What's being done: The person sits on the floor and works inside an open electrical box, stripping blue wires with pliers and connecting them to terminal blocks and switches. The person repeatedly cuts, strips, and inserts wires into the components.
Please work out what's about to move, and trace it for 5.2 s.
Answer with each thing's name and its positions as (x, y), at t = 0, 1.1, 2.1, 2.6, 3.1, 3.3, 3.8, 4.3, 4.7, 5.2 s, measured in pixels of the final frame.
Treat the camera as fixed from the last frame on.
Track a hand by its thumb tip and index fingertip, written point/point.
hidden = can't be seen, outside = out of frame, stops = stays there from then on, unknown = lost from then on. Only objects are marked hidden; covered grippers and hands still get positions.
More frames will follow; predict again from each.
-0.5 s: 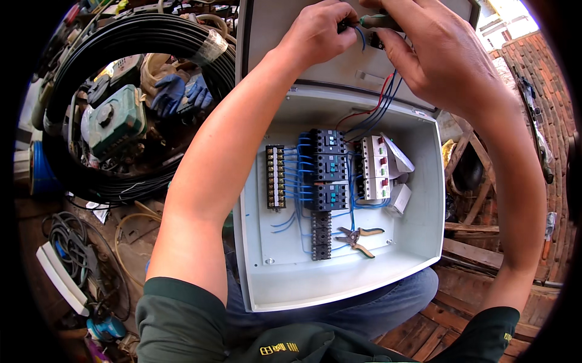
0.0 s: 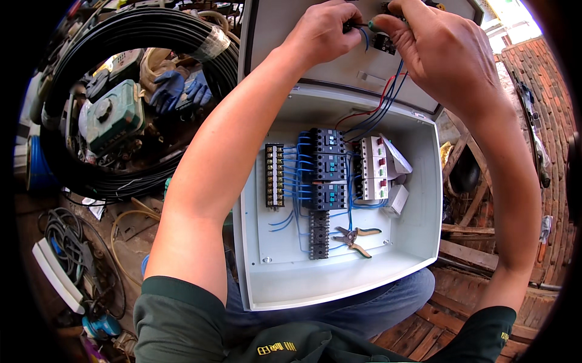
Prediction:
green-handled screwdriver: (375, 25) (377, 25) (372, 32) hidden hidden hidden (401, 52) outside outside outside
left hand: (357, 29)/(354, 24) (359, 30)/(357, 22) (348, 32)/(342, 20) (354, 36)/(344, 16) (362, 46)/(346, 17) (359, 41)/(343, 20) outside (358, 6)/outside (356, 2)/outside outside
right hand: (390, 30)/(403, 26) (399, 33)/(401, 26) (410, 51)/(411, 50) (419, 88)/(427, 75) (291, 235)/(287, 231) (279, 233)/(280, 233) (384, 66)/(390, 63) (382, 2)/outside outside outside

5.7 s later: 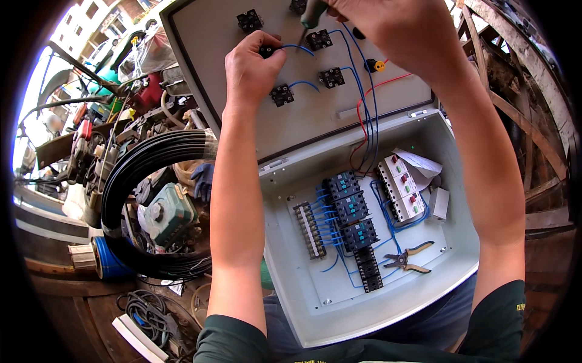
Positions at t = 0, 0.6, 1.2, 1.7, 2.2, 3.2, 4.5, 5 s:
green-handled screwdriver: (312, 15) (280, 28) (265, 38) (262, 42) (265, 41) (271, 34) (277, 38) (317, 214)
left hand: (283, 49)/(277, 43) (281, 50)/(275, 43) (282, 50)/(276, 46) (285, 48)/(272, 44) (289, 48)/(274, 46) (289, 48)/(275, 33) (275, 57)/(271, 50) (271, 38)/(265, 24)
right hand: outside (286, 26)/(285, 10) (277, 36)/(280, 17) (273, 34)/(282, 23) (274, 28)/(282, 20) (289, 36)/(310, 30) (301, 36)/(312, 22) (367, 118)/(358, 107)

